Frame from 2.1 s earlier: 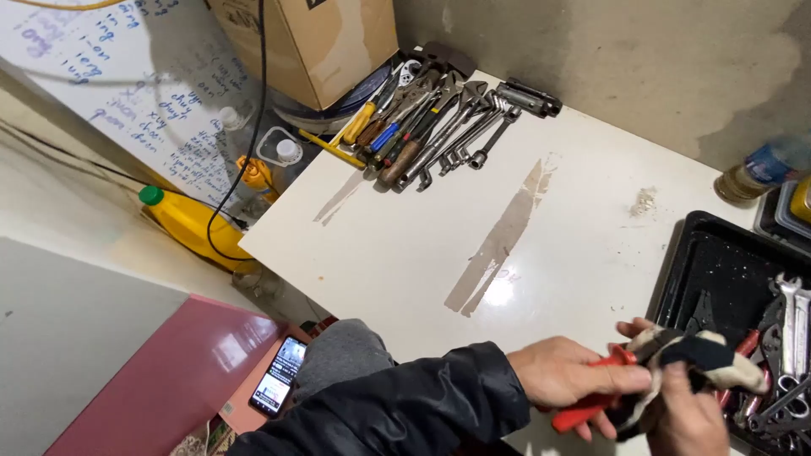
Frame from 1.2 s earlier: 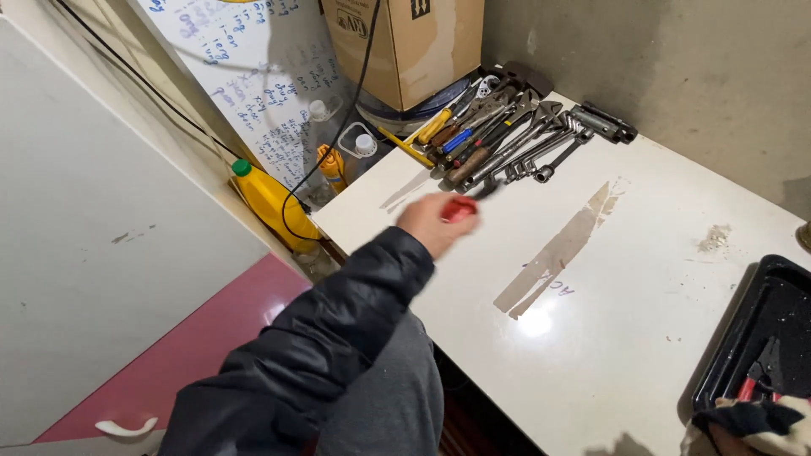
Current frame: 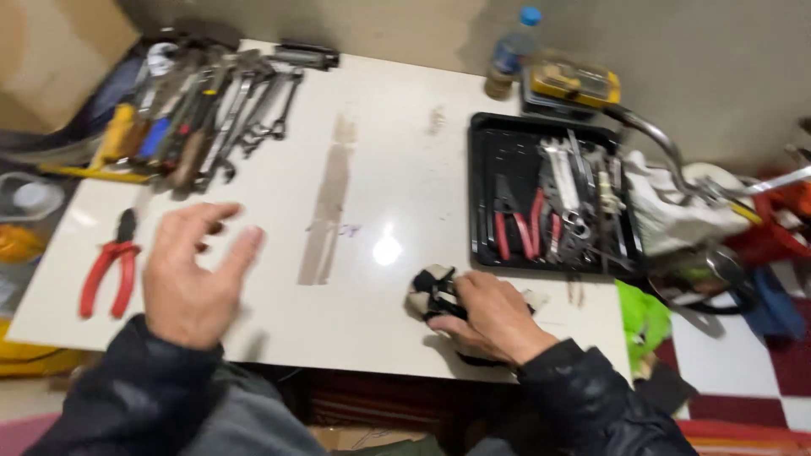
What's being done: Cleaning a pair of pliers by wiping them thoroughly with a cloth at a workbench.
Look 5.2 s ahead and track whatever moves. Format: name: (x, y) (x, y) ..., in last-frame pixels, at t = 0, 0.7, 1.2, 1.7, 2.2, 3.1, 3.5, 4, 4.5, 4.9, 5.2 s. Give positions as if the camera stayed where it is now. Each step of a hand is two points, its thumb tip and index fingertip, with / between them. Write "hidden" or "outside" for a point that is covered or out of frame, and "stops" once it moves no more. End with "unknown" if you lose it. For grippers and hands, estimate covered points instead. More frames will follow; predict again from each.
black and cream striped cloth: (456, 304) (503, 331) (503, 331) (503, 331) (503, 331) (503, 331) (503, 331) (503, 331) (489, 323) (529, 261) (514, 246)
red-handled wire stripper pliers: (508, 213) (508, 213) (508, 213) (508, 213) (534, 219) (529, 215) (468, 237) (456, 232) (462, 231) (469, 245) (484, 298)
left hand: (251, 235)/(236, 210) (449, 278)/(440, 276) (467, 297)/(464, 299) (474, 303)/(469, 304) (475, 308)/(470, 308) (479, 271)/(474, 272) (489, 262)/(484, 257) (475, 248)/(477, 252) (477, 245)/(483, 246) (460, 225)/(482, 253) (477, 251)/(492, 285)
right hand: (430, 319)/(460, 297) (557, 249)/(560, 246) (576, 257)/(577, 257) (527, 243)/(556, 244) (521, 251)/(548, 234) (510, 245)/(539, 223) (472, 294)/(496, 243) (464, 300)/(489, 259) (510, 332)/(489, 305) (520, 276)/(537, 257) (513, 231)/(536, 221)

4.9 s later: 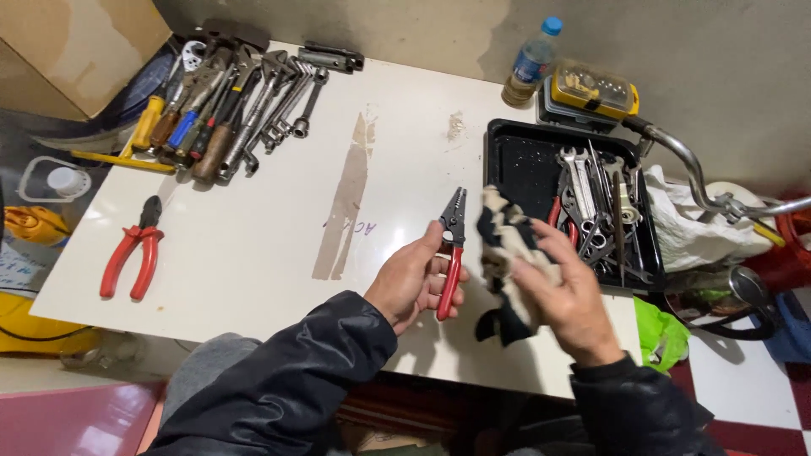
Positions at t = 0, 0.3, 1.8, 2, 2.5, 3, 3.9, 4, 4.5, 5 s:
black and cream striped cloth: (509, 260) (493, 244) (467, 268) (472, 268) (465, 260) (476, 261) (474, 272) (485, 263) (467, 263) (482, 238)
red-handled wire stripper pliers: (450, 244) (466, 297) (444, 308) (448, 308) (450, 294) (452, 282) stops
left hand: (439, 225)/(463, 252) (458, 251)/(474, 285) (451, 234)/(472, 281) (458, 249)/(479, 291) (466, 254)/(467, 290) (459, 281)/(452, 299) (451, 287)/(452, 298) (453, 291)/(454, 301) (448, 294)/(446, 301) (471, 286)/(473, 298)
right hand: (501, 274)/(518, 256) (494, 230)/(516, 220) (461, 249)/(464, 236) (474, 240)/(476, 228) (460, 247)/(464, 234) (463, 245)/(477, 229) (467, 241)/(474, 244) (484, 228)/(486, 232) (461, 248)/(466, 253) (494, 233)/(493, 211)

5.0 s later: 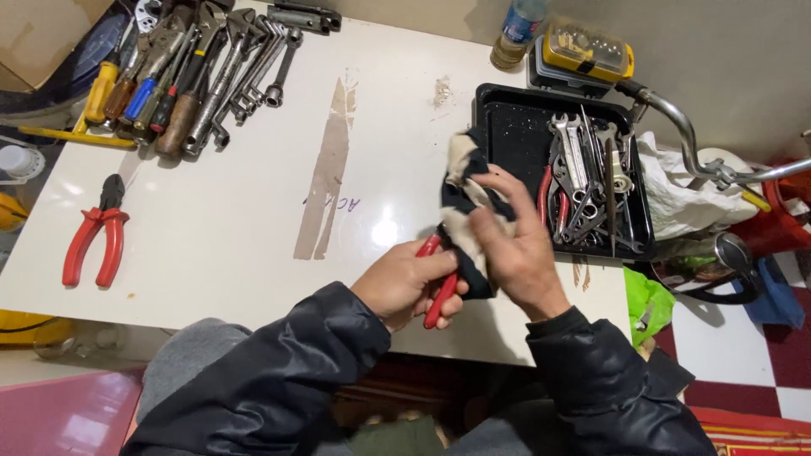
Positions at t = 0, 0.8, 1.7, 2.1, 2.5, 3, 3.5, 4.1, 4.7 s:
black and cream striped cloth: (469, 209) (502, 236) (464, 238) (497, 222) (457, 234) (453, 237) (496, 226) (483, 239) (490, 232)
red-handled wire stripper pliers: (441, 257) (465, 265) (439, 270) (453, 250) (431, 269) (431, 276) (451, 249) (448, 255) (449, 259)
left hand: (457, 260)/(460, 272) (492, 314)/(471, 269) (456, 278)/(454, 288) (456, 278)/(459, 281) (447, 270)/(447, 283) (448, 278)/(462, 275) (458, 271)/(472, 272) (462, 276)/(469, 275) (460, 279)/(468, 279)
right hand: (481, 204)/(481, 180) (505, 188)/(506, 188) (462, 224)/(462, 226) (499, 204)/(505, 209) (460, 218)/(466, 222) (464, 225)/(467, 214) (503, 194)/(508, 188) (482, 220)/(482, 197) (489, 209)/(494, 190)

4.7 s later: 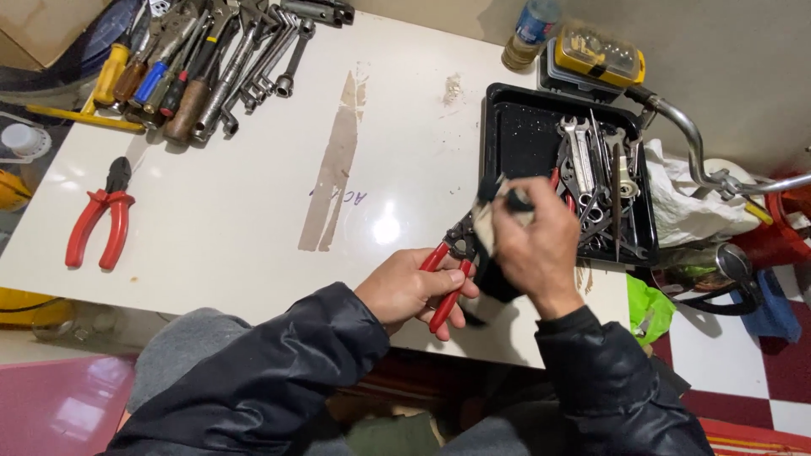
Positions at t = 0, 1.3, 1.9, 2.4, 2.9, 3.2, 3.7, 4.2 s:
black and cream striped cloth: (497, 228) (462, 235) (478, 243) (455, 224) (447, 228) (477, 239) (483, 246) (484, 244)
red-handled wire stripper pliers: (455, 253) (438, 256) (440, 225) (439, 244) (433, 247) (444, 230) (436, 223) (444, 228)
left hand: (465, 274)/(473, 275) (450, 272)/(460, 270) (450, 253)/(458, 244) (452, 259)/(461, 249) (447, 258)/(451, 255) (459, 256)/(464, 254) (448, 247)/(455, 240) (453, 251)/(458, 243)
right hand: (497, 205)/(502, 186) (459, 233)/(457, 232) (475, 218)/(474, 208) (459, 218)/(457, 208) (446, 223)/(442, 217) (475, 221)/(470, 215) (480, 224)/(478, 216) (483, 216)/(481, 204)

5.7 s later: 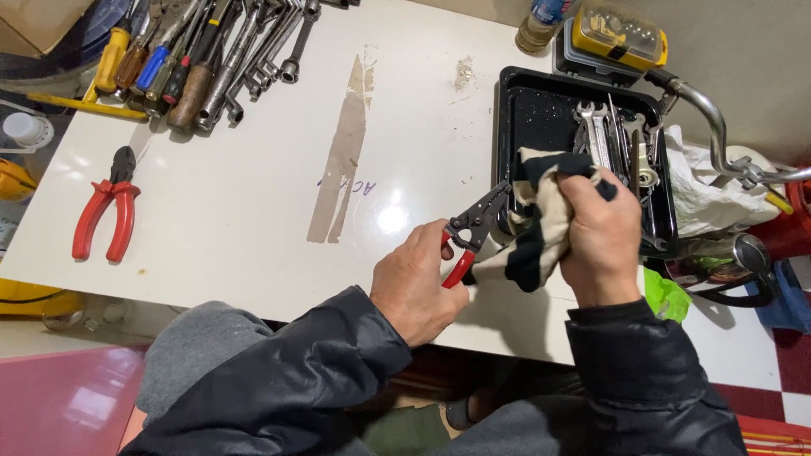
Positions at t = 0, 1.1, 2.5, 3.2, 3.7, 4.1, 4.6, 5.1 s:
black and cream striped cloth: (545, 209) (512, 215) (496, 217) (475, 241) (472, 238) (487, 248) (504, 213) (486, 230)
red-handled wire stripper pliers: (464, 238) (462, 243) (456, 246) (449, 258) (451, 255) (451, 241) (461, 249) (453, 233)
left hand: (454, 285)/(451, 235) (446, 289)/(442, 231) (471, 266)/(480, 271) (468, 275)/(476, 271) (460, 273)/(473, 272) (464, 262)/(473, 253) (473, 273)/(480, 263) (473, 256)/(477, 243)
right hand: (535, 188)/(537, 184) (517, 209)/(516, 186) (497, 222)/(491, 200) (486, 248)/(464, 219) (471, 238)/(457, 222) (482, 242)/(478, 230) (508, 200)/(502, 193) (490, 226)/(480, 206)

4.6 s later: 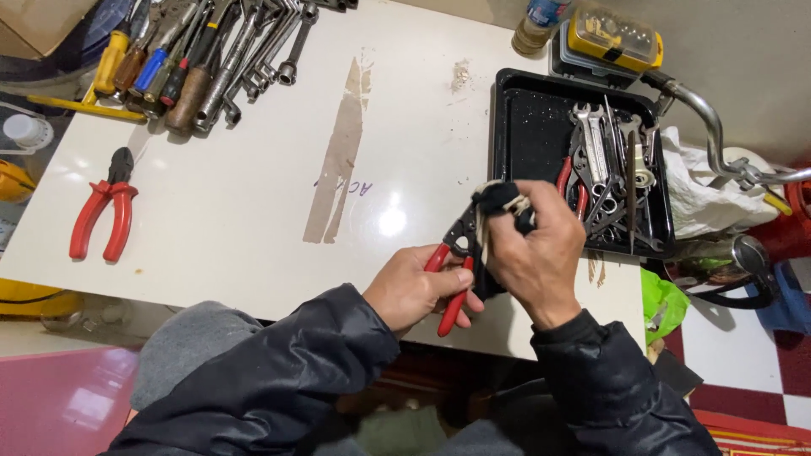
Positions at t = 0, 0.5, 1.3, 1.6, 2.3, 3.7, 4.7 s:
black and cream striped cloth: (499, 215) (481, 233) (510, 207) (474, 235) (506, 213) (487, 225) (495, 261)
red-handled wire stripper pliers: (457, 251) (449, 235) (460, 251) (448, 247) (454, 254) (453, 250) (450, 235)
left hand: (469, 275)/(477, 265) (469, 258)/(473, 245) (473, 272)/(477, 269) (466, 267)/(472, 262) (466, 269)/(472, 268) (471, 254)/(473, 267) (464, 257)/(467, 255)
right hand: (503, 202)/(497, 195) (485, 229)/(475, 208) (513, 196)/(511, 184) (478, 229)/(473, 211) (510, 212)/(504, 190) (478, 214)/(480, 187) (494, 253)/(476, 239)

